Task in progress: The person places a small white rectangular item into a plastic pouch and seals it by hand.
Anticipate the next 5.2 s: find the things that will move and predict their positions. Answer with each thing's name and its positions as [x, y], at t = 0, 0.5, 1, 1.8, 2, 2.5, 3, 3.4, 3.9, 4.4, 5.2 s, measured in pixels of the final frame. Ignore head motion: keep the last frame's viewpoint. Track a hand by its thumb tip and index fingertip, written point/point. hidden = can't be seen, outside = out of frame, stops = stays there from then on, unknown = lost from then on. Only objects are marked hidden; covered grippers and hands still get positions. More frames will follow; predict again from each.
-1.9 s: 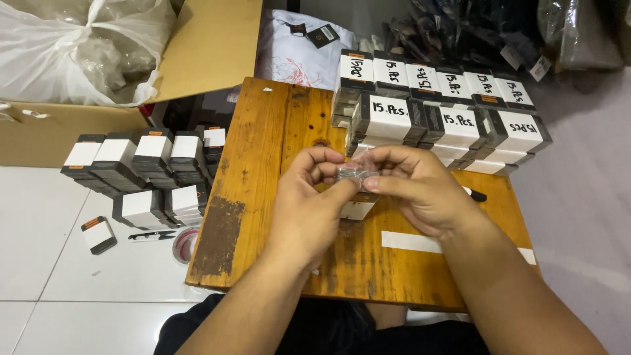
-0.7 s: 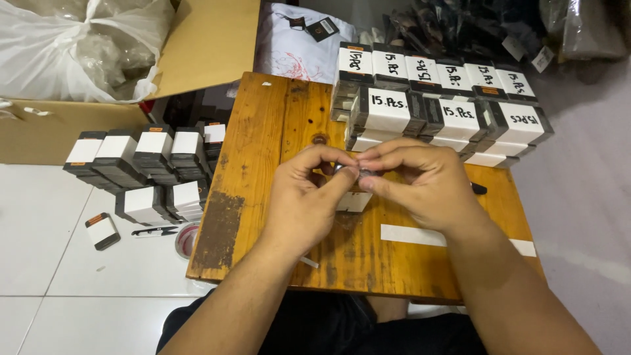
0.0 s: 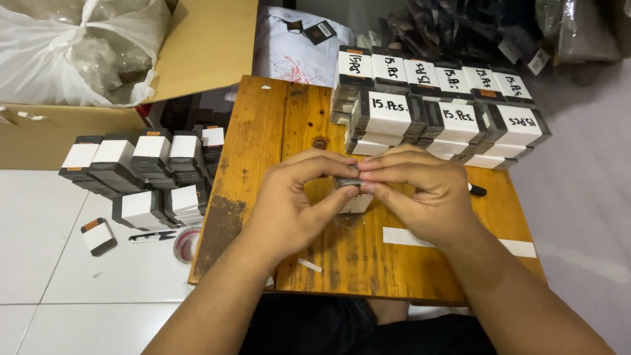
black tag bundle with white band in clear plastic pouch: [354, 193] [351, 191] [353, 196] [359, 198] [357, 199] [341, 184] [372, 176] [372, 181] [376, 188] [382, 193] [338, 168]
left hand: [359, 188]/[358, 176] [357, 188]/[360, 185] [356, 193]/[361, 172] [353, 205]/[360, 201] [364, 202]/[358, 196] [307, 165]/[298, 138] [350, 213]/[352, 167] [366, 215]/[347, 176] [369, 222]/[370, 165] [384, 227]/[372, 158] [344, 185]/[311, 136]
right hand: [359, 187]/[364, 181] [360, 198]/[366, 187] [359, 198]/[362, 190] [365, 215]/[368, 204] [366, 216]/[371, 205] [365, 233]/[394, 130] [385, 195]/[428, 112] [381, 192]/[408, 136] [380, 185]/[391, 148] [386, 172]/[385, 151] [384, 224]/[411, 120]

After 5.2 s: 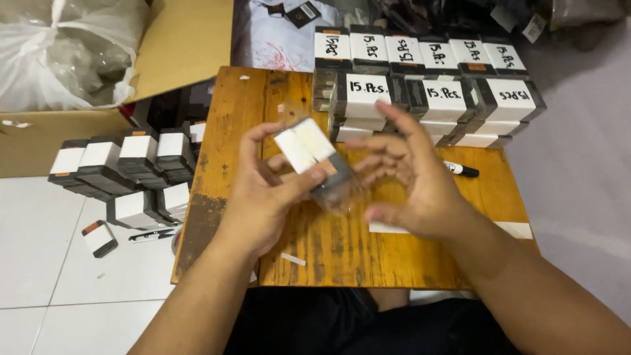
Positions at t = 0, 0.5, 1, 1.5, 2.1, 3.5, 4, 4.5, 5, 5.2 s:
black tag bundle with white band in clear plastic pouch: [314, 160] [328, 181] [345, 190] [346, 204] [347, 207] [352, 180] [349, 189] [351, 186] [344, 196] [340, 195]
left hand: [320, 178]/[286, 129] [328, 202]/[294, 157] [348, 200]/[314, 162] [335, 199]/[329, 167] [332, 197]/[331, 173] [353, 245]/[318, 205] unknown
right hand: [360, 217]/[383, 105] [365, 186]/[376, 112] [354, 200]/[374, 167] [354, 201]/[356, 164] [354, 204]/[352, 168] [357, 203]/[348, 156] [348, 211]/[346, 175] [352, 207]/[350, 156] [351, 224]/[353, 164] [361, 206]/[381, 147]

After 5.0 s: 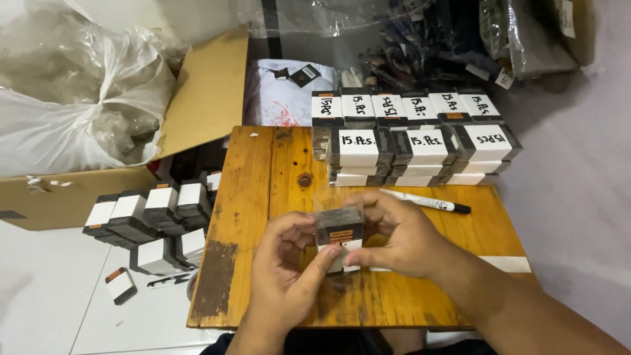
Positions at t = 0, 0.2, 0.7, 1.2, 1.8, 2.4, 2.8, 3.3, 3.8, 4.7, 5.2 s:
black tag bundle with white band in clear plastic pouch: [339, 238] [334, 238] [353, 271] [344, 248] [326, 237] [325, 247] [321, 251] [318, 248] [320, 243] stops
left hand: [335, 252]/[316, 223] [330, 250]/[320, 223] [356, 279]/[350, 241] [341, 261]/[325, 221] [320, 247]/[317, 222] [324, 252]/[329, 231] [286, 239]/[320, 228] [307, 239]/[307, 232] [323, 251]/[317, 225] [319, 245]/[309, 227] [319, 247]/[317, 232]
right hand: [348, 264]/[348, 208] [355, 246]/[368, 193] [377, 237]/[358, 227] [377, 189]/[374, 172] [345, 251]/[355, 215] [342, 262]/[339, 224] [340, 261]/[334, 226] [338, 263]/[330, 226] [333, 259]/[325, 226] [341, 255]/[339, 215] [337, 258]/[331, 224]

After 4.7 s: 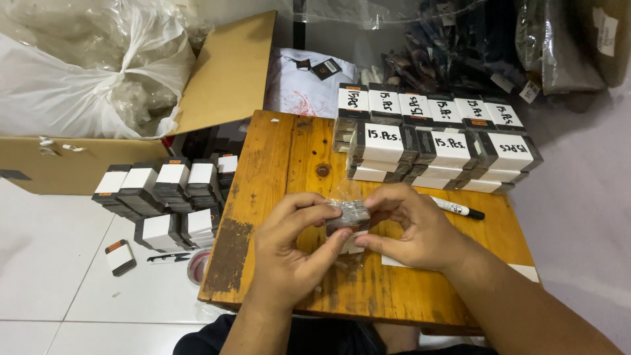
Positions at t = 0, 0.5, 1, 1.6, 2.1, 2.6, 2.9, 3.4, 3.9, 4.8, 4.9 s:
black tag bundle with white band in clear plastic pouch: [347, 225] [347, 227] [347, 214] [328, 210] [328, 207] [328, 201] [298, 188] [293, 192] [338, 214] [357, 238] [357, 237]
left hand: [346, 231]/[338, 212] [346, 232]/[346, 217] [345, 232]/[329, 183] [335, 215]/[319, 190] [335, 218]/[331, 195] [336, 218]/[329, 196] [309, 200]/[299, 186] [299, 193]/[289, 186] [344, 234]/[336, 200] [357, 253]/[350, 192] [358, 252]/[347, 191]
right hand: [360, 244]/[365, 205] [357, 247]/[357, 212] [362, 221]/[378, 177] [345, 246]/[333, 209] [345, 244]/[342, 217] [343, 238]/[347, 219] [340, 230]/[341, 214] [342, 221]/[342, 224] [360, 221]/[373, 176] [374, 234]/[373, 204] [374, 232]/[372, 203]

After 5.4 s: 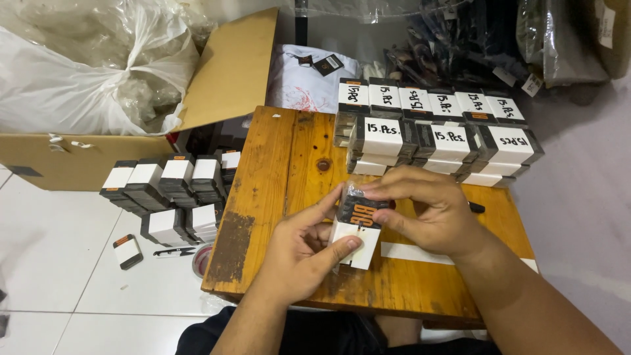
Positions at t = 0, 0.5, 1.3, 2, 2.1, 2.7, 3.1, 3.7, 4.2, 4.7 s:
black tag bundle with white band in clear plastic pouch: [357, 228] [357, 225] [342, 210] [371, 236] [374, 237] [374, 235] [358, 233] [375, 243] [376, 243] [354, 227]
left hand: [358, 245]/[348, 187] [358, 243]/[341, 181] [345, 230]/[325, 184] [371, 255]/[374, 220] [372, 254]/[380, 222] [371, 250]/[371, 222] [362, 249]/[367, 212] [374, 256]/[379, 226] [375, 256]/[385, 226] [357, 244]/[355, 215]
right hand: [374, 220]/[368, 195] [375, 218]/[368, 193] [363, 230]/[367, 175] [399, 214]/[382, 194] [396, 216]/[386, 199] [417, 203]/[410, 172] [393, 219]/[389, 190] [392, 221]/[393, 209] [396, 215]/[394, 211] [376, 244]/[378, 201]

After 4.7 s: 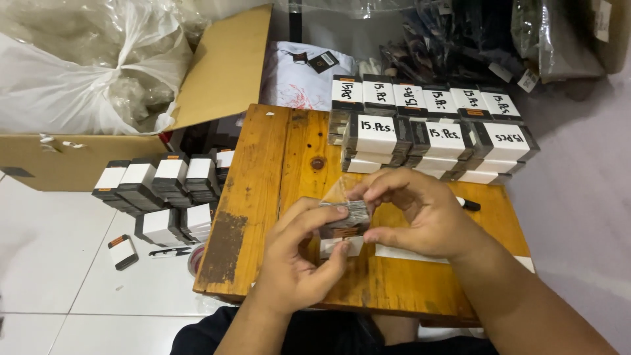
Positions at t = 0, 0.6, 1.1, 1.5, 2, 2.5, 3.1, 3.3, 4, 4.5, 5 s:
left hand: [347, 242]/[345, 214] [344, 239]/[340, 206] [344, 241]/[343, 207] [345, 241]/[344, 199] [345, 243]/[335, 212] [344, 243]/[336, 214] [344, 242]/[340, 213] [343, 241]/[344, 217] [343, 237]/[345, 212] [348, 239]/[349, 214] [349, 240]/[352, 216]
right hand: [367, 243]/[368, 199] [357, 236]/[356, 198] [357, 234]/[351, 202] [357, 234]/[349, 205] [362, 232]/[371, 186] [358, 236]/[356, 203] [355, 239]/[349, 208] [355, 235]/[353, 210] [357, 222]/[353, 205] [360, 220]/[355, 210] [362, 222]/[346, 205]

